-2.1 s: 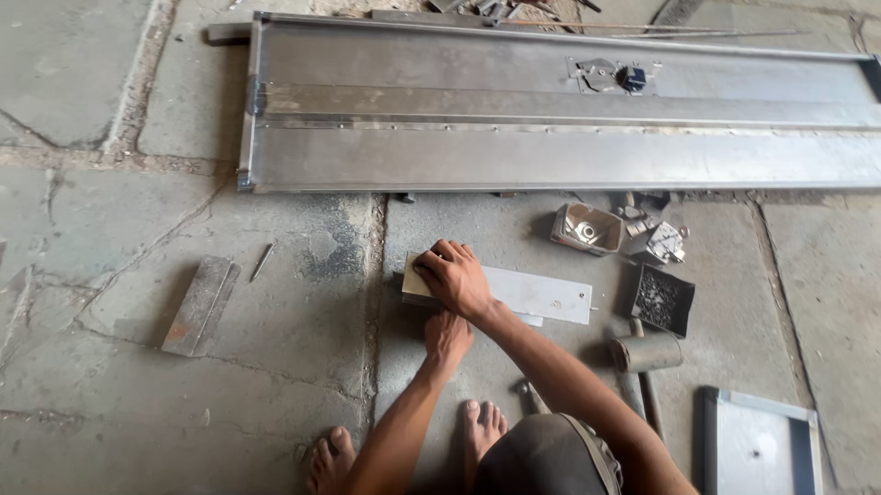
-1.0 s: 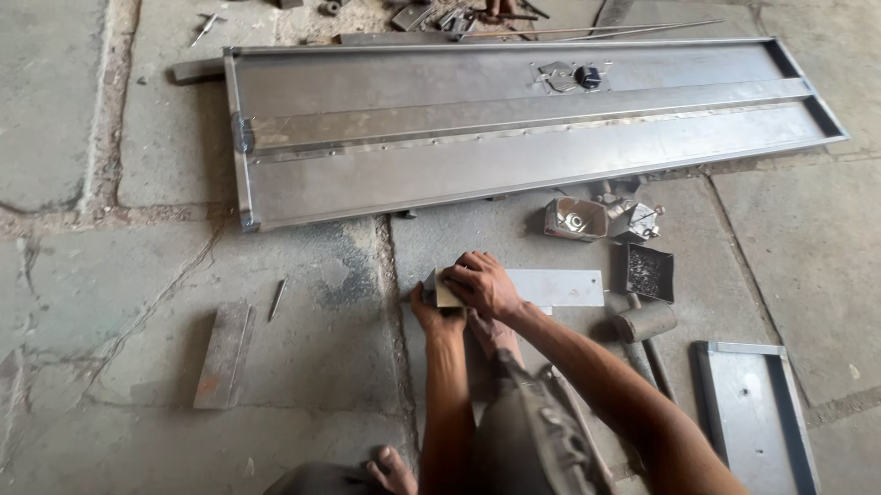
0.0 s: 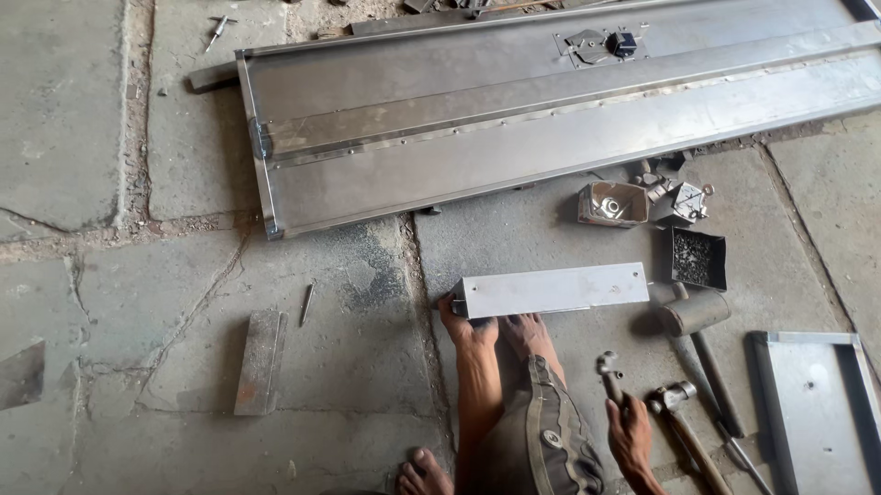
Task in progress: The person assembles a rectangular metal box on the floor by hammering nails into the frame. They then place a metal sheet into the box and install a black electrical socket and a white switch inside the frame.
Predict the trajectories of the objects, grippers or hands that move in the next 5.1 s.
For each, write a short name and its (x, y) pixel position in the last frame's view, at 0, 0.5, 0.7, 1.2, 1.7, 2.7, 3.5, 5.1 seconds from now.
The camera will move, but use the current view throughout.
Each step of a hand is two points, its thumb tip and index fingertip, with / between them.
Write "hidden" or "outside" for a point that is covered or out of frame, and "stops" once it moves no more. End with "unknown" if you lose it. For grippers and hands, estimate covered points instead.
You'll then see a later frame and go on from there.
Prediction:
rectangular sheet-metal box frame: (553, 292) (558, 292) (556, 291) (553, 275) (558, 272) (556, 274) (558, 266) (562, 282)
ball-peen hammer: (615, 392) (636, 370) (562, 329) (566, 316) (542, 308) (567, 292) (548, 318) (557, 321)
right hand: (608, 396)/(617, 393) (603, 385)/(604, 380) (579, 377)/(589, 371) (565, 357)/(570, 351) (566, 346)/(574, 353) (587, 357)/(588, 351) (597, 377)/(612, 376) (595, 372)/(610, 373)

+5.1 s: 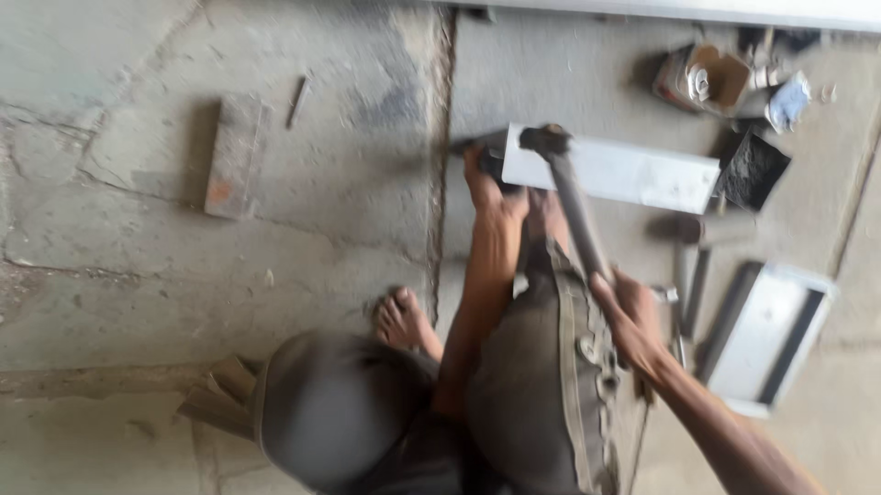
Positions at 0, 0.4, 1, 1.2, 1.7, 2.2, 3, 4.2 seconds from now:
rectangular sheet-metal box frame: (610, 170) (617, 146) (611, 157) (611, 151) (606, 155) (605, 139) (616, 132) (604, 146)
ball-peen hammer: (575, 209) (576, 195) (569, 201) (776, 331) (769, 347) (780, 347) (576, 186) (742, 105)
dark steel backing block: (493, 162) (499, 149) (491, 147) (493, 151) (489, 153) (487, 138) (492, 140) (496, 172)
left hand: (482, 130)/(498, 120) (480, 133)/(497, 124) (480, 120)/(496, 111) (478, 122)/(496, 115) (474, 132)/(492, 123) (473, 121)/(492, 115) (473, 115)/(488, 111) (496, 163)/(487, 162)
right hand: (601, 280)/(605, 279) (610, 278)/(620, 274) (599, 270)/(606, 261) (639, 286)/(636, 261) (625, 288)/(624, 268) (640, 283)/(636, 281) (589, 267)/(596, 261) (698, 157)/(709, 160)

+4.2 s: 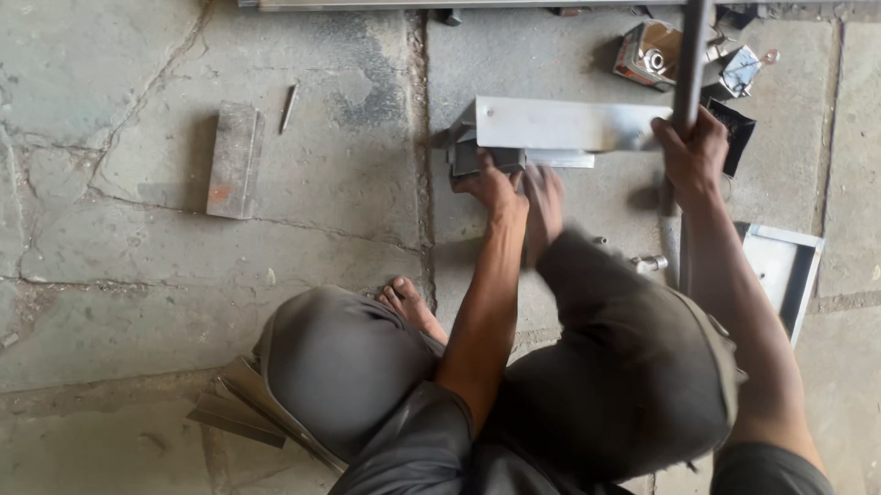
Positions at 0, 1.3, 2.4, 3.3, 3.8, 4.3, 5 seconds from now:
rectangular sheet-metal box frame: (575, 128) (499, 151) (493, 138) (532, 149) (571, 146) (565, 145) (556, 145)
ball-peen hammer: (688, 76) (682, 169) (680, 138) (742, 165) (671, 160) (667, 160) (644, 150)
dark steel backing block: (482, 161) hidden (528, 160) (523, 163) (524, 156) hidden hidden
left hand: (480, 150)/(474, 154) (544, 141)/(491, 139) (539, 124)/(516, 122) (536, 132)/(518, 128) (535, 122)/(525, 120) (527, 126)/(524, 125) (536, 128)/(515, 118)
right hand: (658, 126)/(669, 129) (688, 219)/(699, 182) (687, 200)/(696, 167) (684, 200)/(676, 175) (700, 186)/(694, 156) (708, 187)/(701, 154) (679, 194)/(675, 160)

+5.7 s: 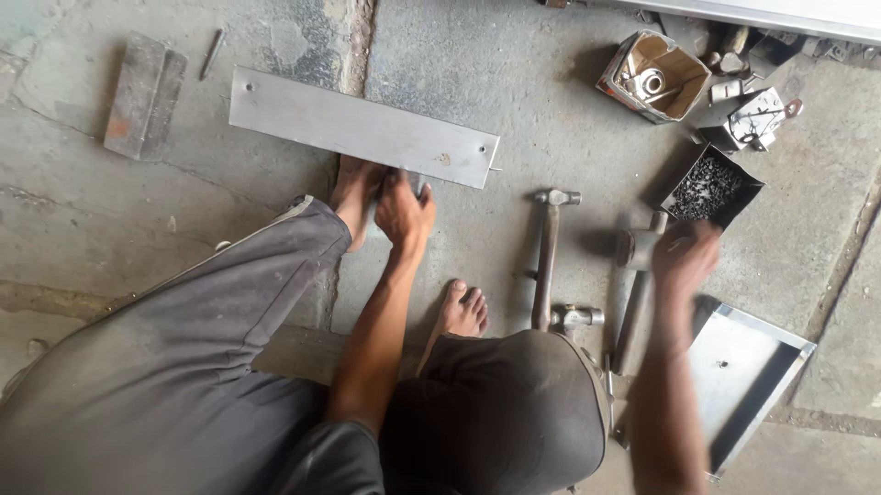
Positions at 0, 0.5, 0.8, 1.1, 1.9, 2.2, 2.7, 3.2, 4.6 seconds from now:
rectangular sheet-metal box frame: (363, 128) (363, 128) (363, 128) (363, 128) (363, 128) (363, 128) (354, 114) (346, 112) (345, 122)
ball-peen hammer: (548, 254) (548, 254) (548, 254) (548, 254) (548, 254) (548, 254) (548, 254) (548, 254) (534, 243)
left hand: (423, 190)/(402, 179) (432, 191)/(411, 175) (444, 200)/(430, 184) (479, 219)/(480, 206) (483, 198)/(487, 199) (461, 158)/(466, 166) (463, 163)/(469, 161) (426, 174)/(410, 163) (460, 152)/(474, 152)
right hand: (691, 221)/(713, 225) (674, 204)/(680, 202) (674, 205)/(697, 203) (708, 209)/(712, 196) (512, 219)/(518, 203) (513, 216)/(515, 203) (510, 168)/(512, 154) (473, 145)/(479, 136) (516, 286)/(544, 269)

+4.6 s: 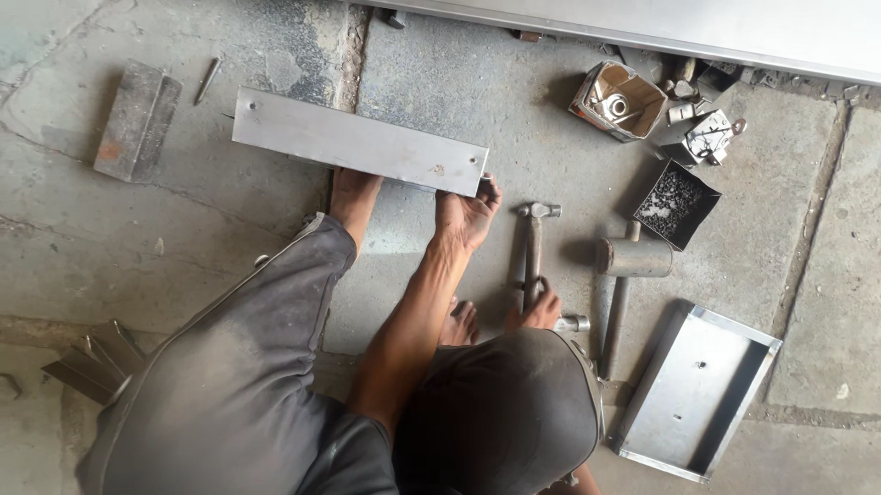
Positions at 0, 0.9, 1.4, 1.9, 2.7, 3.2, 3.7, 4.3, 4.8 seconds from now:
ball-peen hammer: (533, 254) (602, 273) (596, 285) (600, 284) (595, 283) (596, 287) (607, 287) (599, 286) (579, 233)
right hand: (516, 298)/(541, 281) (552, 269)/(561, 256) (546, 271)/(557, 259) (550, 270)/(560, 259) (545, 270)/(551, 260) (548, 270)/(555, 260) (553, 270)/(563, 258) (548, 270)/(558, 259) (562, 287)/(566, 274)

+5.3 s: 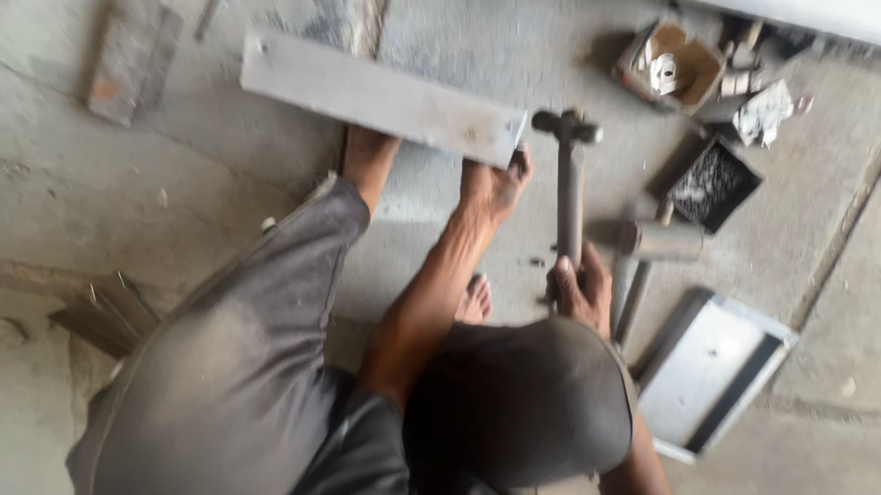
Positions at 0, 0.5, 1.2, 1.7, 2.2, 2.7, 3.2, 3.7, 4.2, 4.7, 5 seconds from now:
rectangular sheet-metal box frame: (383, 99) (386, 90) (388, 91) (387, 85) (388, 91) (391, 92) (383, 109) (417, 98) (413, 105) (395, 122) (414, 100)
ball-peen hammer: (570, 195) (565, 187) (562, 200) (566, 200) (717, 244) (698, 236) (579, 174) (761, 288) (702, 253) (580, 179) (589, 162)
right hand: (557, 257)/(556, 257) (550, 249)/(545, 245) (547, 257)/(542, 257) (570, 268)/(581, 260) (615, 281)/(616, 249) (618, 251)/(620, 246) (604, 266)/(614, 246) (625, 270)/(632, 279) (635, 255)/(628, 260) (622, 263)/(618, 246) (623, 244)/(628, 226)

